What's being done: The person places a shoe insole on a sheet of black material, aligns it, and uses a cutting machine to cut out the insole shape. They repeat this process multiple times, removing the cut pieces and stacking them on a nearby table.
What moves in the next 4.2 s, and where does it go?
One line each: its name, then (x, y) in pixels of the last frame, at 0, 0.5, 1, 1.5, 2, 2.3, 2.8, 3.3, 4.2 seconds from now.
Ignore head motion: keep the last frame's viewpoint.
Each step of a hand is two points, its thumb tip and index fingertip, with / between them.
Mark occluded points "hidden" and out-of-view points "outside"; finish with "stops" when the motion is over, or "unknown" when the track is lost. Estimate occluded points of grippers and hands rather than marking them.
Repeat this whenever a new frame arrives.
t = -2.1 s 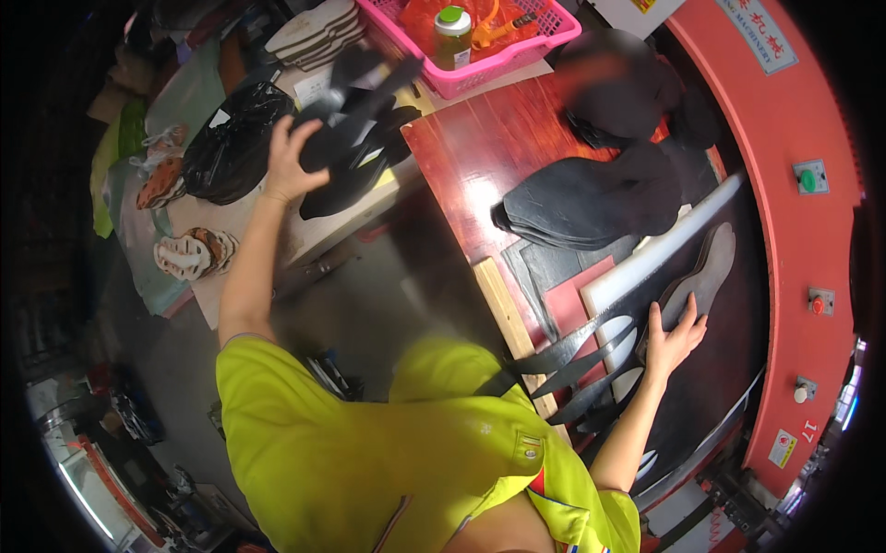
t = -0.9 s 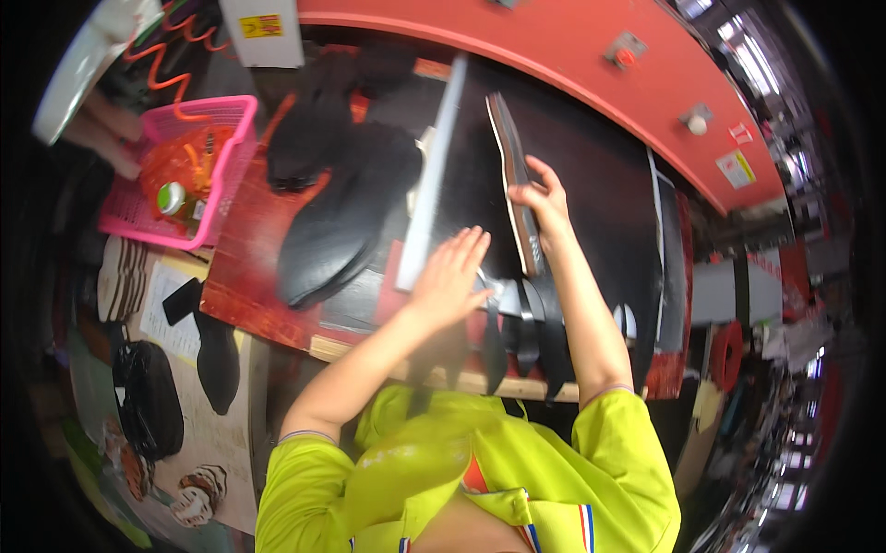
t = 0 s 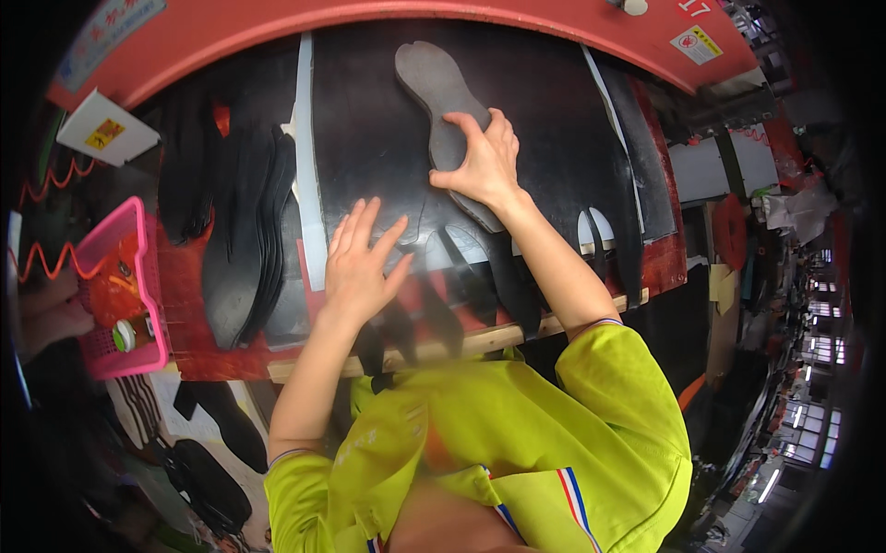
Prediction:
insole-shaped cutting die: (451, 127) (436, 46) (436, 46) (436, 46) (450, 128) (527, 141) (517, 68) stops
large black material sheet: (464, 159) (460, 78) (446, 70) (460, 79) (478, 153) (472, 176) (484, 104) (454, 63) (499, 96)
red sliding press table with wooden handle: (436, 276) (419, 187) (413, 130) (435, 165) (472, 297) (472, 297) (459, 221) (440, 108) (467, 204)
left hand: (403, 257)/(400, 221) (423, 195)/(410, 183) (409, 116)/(396, 116) (411, 180)/(401, 177) (441, 232)/(409, 167) (446, 253)/(427, 202) (454, 224)/(447, 208) (434, 124)/(423, 118) (465, 173)/(449, 164)
right hand: (436, 176)/(451, 116) (616, 10)/(603, 19) (494, 122)/(500, 123) (509, 170)/(520, 175) (450, 170)/(466, 109) (521, 192)/(537, 135) (541, 90)/(559, 70) (574, 44)/(568, 57) (507, 129)/(528, 94)

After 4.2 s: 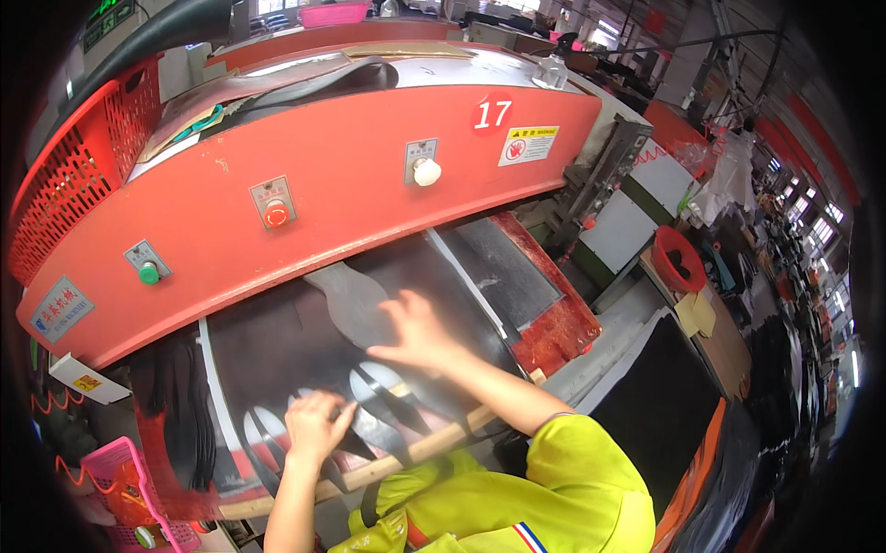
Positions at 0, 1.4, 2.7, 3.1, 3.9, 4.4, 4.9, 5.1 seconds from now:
insole-shaped cutting die: (350, 299) (350, 299) (412, 292) (467, 363) (561, 354) stops
large black material sheet: (346, 346) (340, 335) (344, 363) (370, 416) (422, 434) (430, 439) stops
red sliding press table with wooden handle: (381, 422) (373, 405) (382, 434) (455, 491) stops
left hand: (354, 411)/(338, 408) (390, 426)/(375, 417) (399, 460)/(394, 450) (472, 528)/(449, 526) (521, 502)/(512, 497) (539, 479)/(554, 446) (551, 474)/(554, 456) (551, 470)/(552, 459)
right hand: (378, 356)/(387, 311) (423, 215)/(423, 225) (433, 337)/(441, 295) (484, 375)/(477, 332) (554, 423)/(553, 411) (559, 448)/(545, 441) stops

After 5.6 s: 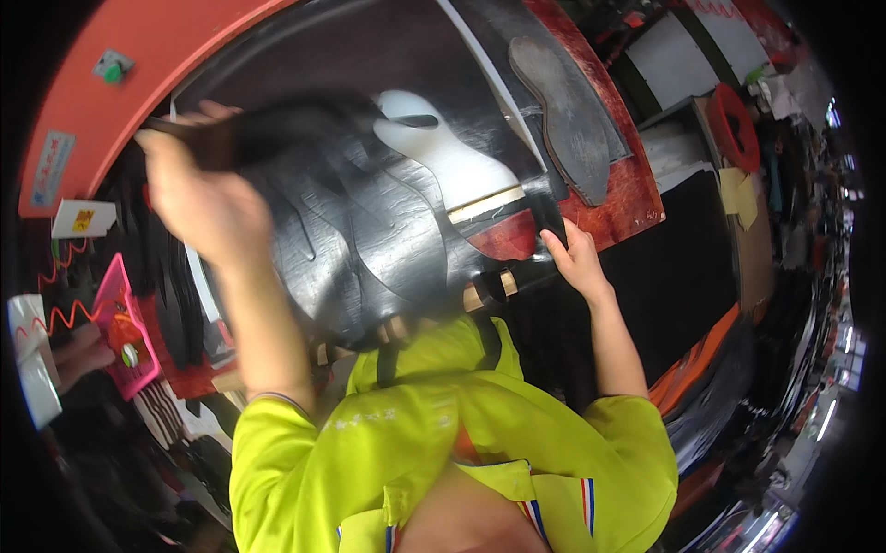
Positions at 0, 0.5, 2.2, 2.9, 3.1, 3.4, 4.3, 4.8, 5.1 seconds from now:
large black material sheet: (360, 180) (327, 205) (287, 211) (273, 238) (270, 222) (238, 236) (230, 227) (228, 230) (223, 218)
bunch of black cut insoles: (284, 127) hidden hidden (307, 256) (286, 260) (297, 262) (260, 265) (129, 232) (140, 260)
right hand: (541, 231)/(542, 218) (504, 224)/(506, 205) (379, 311)/(363, 313) (369, 305)/(380, 302) (370, 310)/(367, 307) (352, 309)/(341, 292) (301, 313)/(294, 317) (299, 291)/(299, 308) (305, 288)/(305, 305)

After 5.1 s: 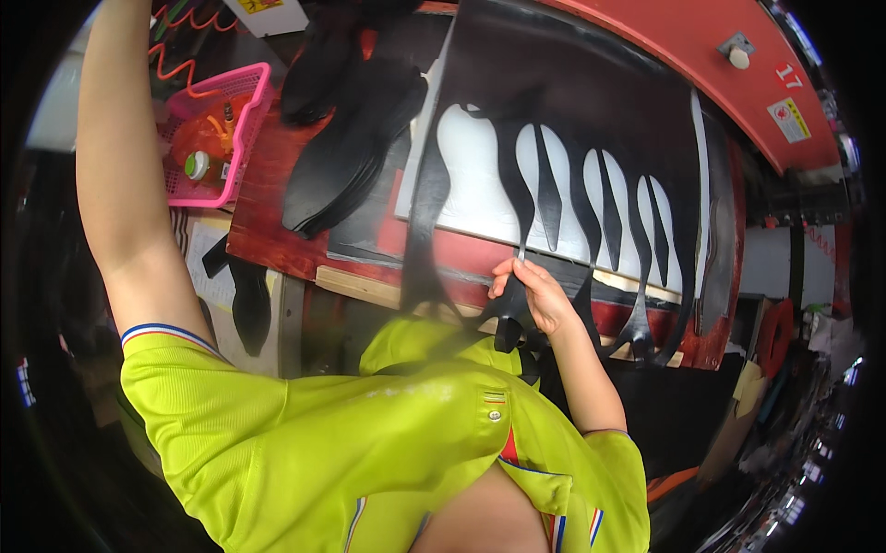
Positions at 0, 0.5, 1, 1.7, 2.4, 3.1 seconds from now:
large black material sheet: (561, 159) (530, 144) (520, 147) (508, 149) (521, 165) (254, 214)
bunch of black cut insoles: (373, 96) (322, 149) (135, 264) (220, 273) (258, 290) (238, 312)
right hand: (515, 258)/(496, 271) (524, 255)/(507, 268) (531, 248)/(518, 262) (529, 240)/(518, 256) (535, 244)/(577, 230) (246, 253)/(243, 266)

